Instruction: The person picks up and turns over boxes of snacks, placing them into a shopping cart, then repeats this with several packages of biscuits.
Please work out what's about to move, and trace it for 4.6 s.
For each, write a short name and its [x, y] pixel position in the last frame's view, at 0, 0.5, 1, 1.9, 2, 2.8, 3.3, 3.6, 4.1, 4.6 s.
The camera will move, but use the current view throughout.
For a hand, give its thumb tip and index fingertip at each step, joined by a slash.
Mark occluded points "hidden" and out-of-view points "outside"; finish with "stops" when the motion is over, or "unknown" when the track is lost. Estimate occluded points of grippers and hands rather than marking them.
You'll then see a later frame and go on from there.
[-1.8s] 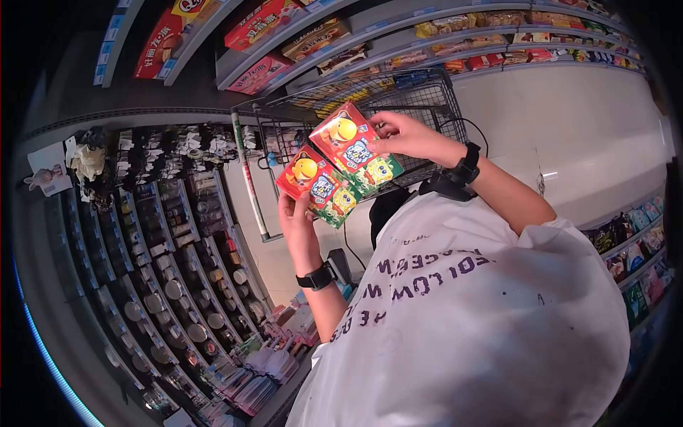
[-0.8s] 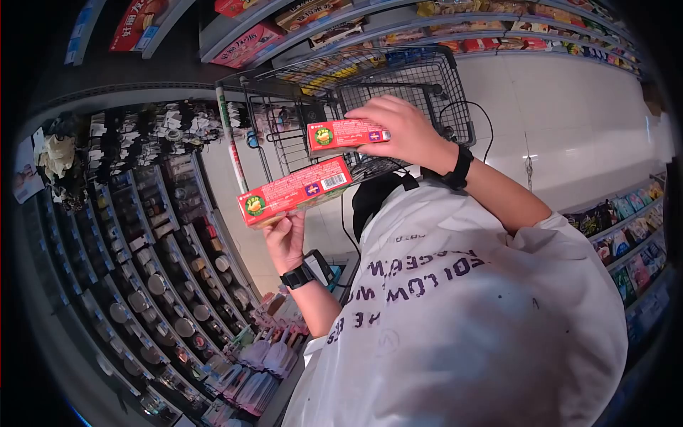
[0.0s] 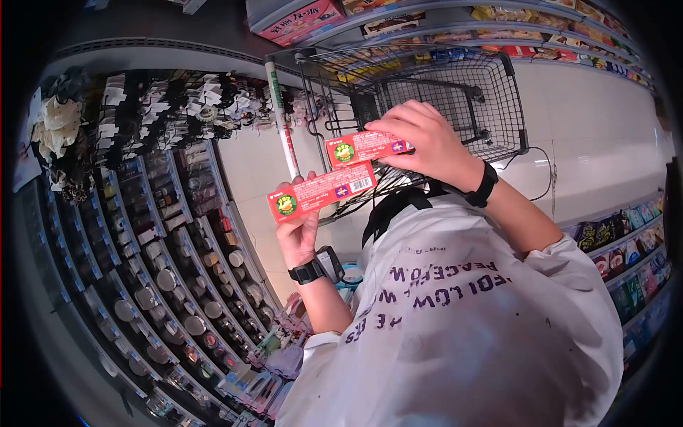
red SpongeBob snack box: [322, 192] [315, 156] [353, 135] [387, 137] [391, 134] [442, 136] [388, 151] [405, 163] [392, 149] [399, 124]
red SpongeBob snack box: [367, 147] [391, 164] [438, 115] [423, 124] [428, 120] [464, 119] [415, 173] [425, 183] [415, 153] [411, 125]
left hand: [304, 214]/[287, 183] [284, 161]/[302, 150] [328, 128]/[325, 132] [379, 126]/[372, 106] [381, 123]/[374, 102] [350, 325]/[345, 323] [419, 190]/[360, 168] [413, 200]/[356, 167] [406, 178]/[376, 158] [418, 145]/[393, 137]
right hand: [390, 158]/[377, 128] [391, 137]/[385, 139] [454, 115]/[434, 121] [435, 109]/[421, 112] [441, 103]/[424, 105] [472, 98]/[456, 110] [436, 186]/[410, 137] [439, 190]/[407, 138] [436, 149]/[422, 116] [409, 131]/[410, 137]

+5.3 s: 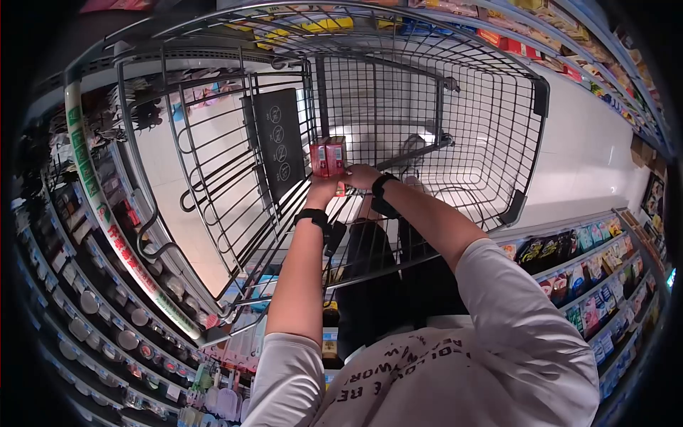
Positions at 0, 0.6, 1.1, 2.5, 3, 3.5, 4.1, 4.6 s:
left hand: [340, 172]/[333, 170] [165, 367]/[171, 339] unknown
right hand: [333, 180]/[346, 179] [445, 210]/[442, 194] unknown

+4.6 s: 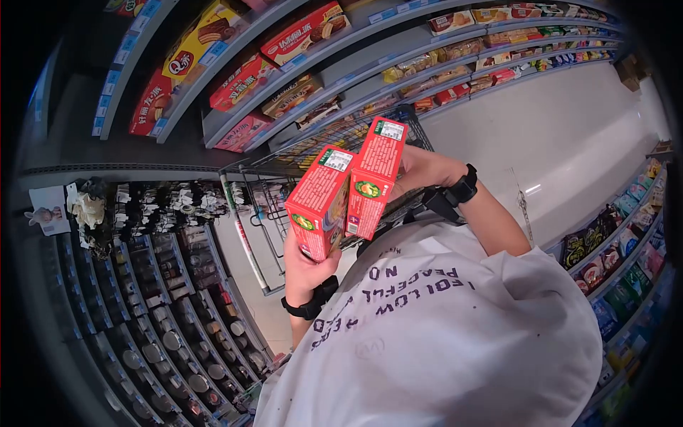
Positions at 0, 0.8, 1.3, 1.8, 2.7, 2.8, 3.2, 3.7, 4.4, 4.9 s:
red SpongeBob snack box: [321, 203] [260, 229] [279, 217] [301, 208] [301, 215] [301, 216] [306, 207] [322, 206] [292, 205] [311, 216]
red SpongeBob snack box: [376, 177] [319, 188] [320, 182] [324, 186] [317, 185] [318, 184] [316, 175] [348, 195] [330, 160] [338, 180]
left hand: [339, 251]/[316, 208] [290, 251]/[265, 227] [265, 234]/[280, 213] [291, 217]/[309, 194] unknown
right hand: [385, 202]/[359, 168] [341, 203]/[323, 167] [341, 204]/[327, 153] [349, 217]/[326, 161] [347, 208]/[320, 188] [345, 207]/[321, 179] [341, 200]/[321, 161] [337, 179]/[339, 160] [340, 159]/[336, 137] [345, 161]/[341, 158]

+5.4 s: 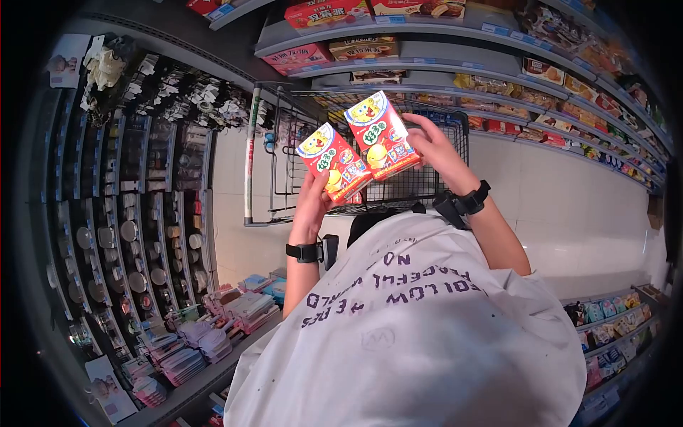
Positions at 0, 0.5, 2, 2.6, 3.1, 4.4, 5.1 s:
red SpongeBob snack box: [334, 163] [323, 164] [274, 190] [241, 181] [228, 185] [309, 132] [309, 101]
red SpongeBob snack box: [382, 136] [362, 143] [296, 186] [274, 181] [281, 154] [340, 129] [335, 110]
left hand: [323, 170]/[328, 166] [322, 172]/[322, 158] [258, 185]/[282, 175] [233, 183]/[241, 172] [223, 186]/[225, 179] [309, 136]/[333, 130] [307, 114]/[317, 114]
right hand: [408, 136]/[403, 121] [388, 150]/[382, 131] [296, 194]/[311, 167] [281, 183]/[276, 175] [285, 156]/[285, 152] [362, 125]/[357, 105] [346, 110]/[346, 98]

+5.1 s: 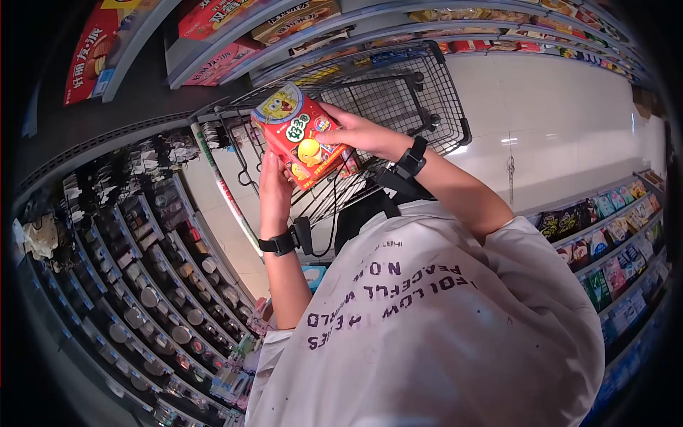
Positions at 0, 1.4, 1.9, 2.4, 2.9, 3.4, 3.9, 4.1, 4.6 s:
red SpongeBob snack box: [263, 132] [262, 157] [257, 157] [324, 168] [144, 232] [203, 267] [313, 131] [307, 128] [309, 139]
red SpongeBob snack box: [302, 136] [304, 122] [301, 179] [337, 175] [131, 268] [196, 301] [332, 124] [322, 123] [319, 131]
left hand: [270, 154]/[279, 139] [234, 180]/[254, 154] [263, 206]/[261, 157] [325, 187]/[323, 133] [120, 279]/[124, 259] [186, 303]/[184, 298] [338, 121]/[302, 108] [337, 114]/[308, 104] [344, 131]/[334, 119]
right hand: [317, 136]/[306, 108] [311, 154]/[313, 130] [322, 201]/[305, 163] [331, 182]/[318, 156] [352, 183]/[344, 156] [338, 283]/[336, 280] [335, 112]/[339, 106] [332, 110]/[332, 111] [330, 111]/[332, 104]

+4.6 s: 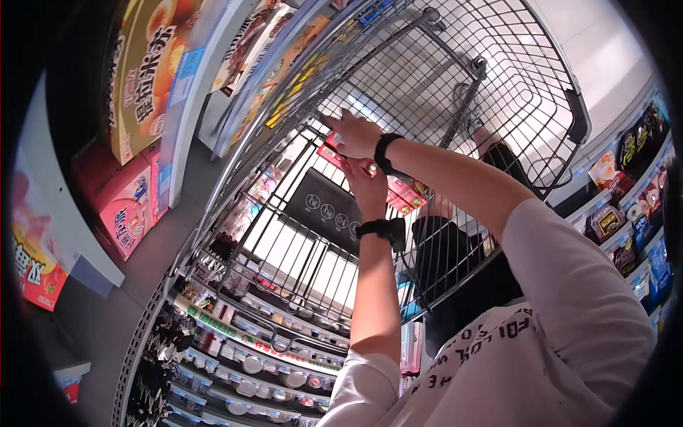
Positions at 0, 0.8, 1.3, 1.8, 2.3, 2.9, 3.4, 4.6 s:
red SpongeBob snack box: [335, 157] [373, 97] stops
red SpongeBob snack box: [343, 144] [383, 86] stops
wire shopping cart: [384, 160] [384, 160] [389, 157] [430, 147] [479, 142] [584, 99] stops
left hand: [381, 165]/[355, 151] [250, 388]/[222, 382] [272, 346]/[243, 347] [301, 334]/[257, 333] [328, 315]/[274, 316] unknown
right hand: [343, 145]/[340, 129] [501, 214]/[504, 200] [514, 253]/[501, 227] [563, 195]/[553, 177] [634, 174]/[626, 155] unknown

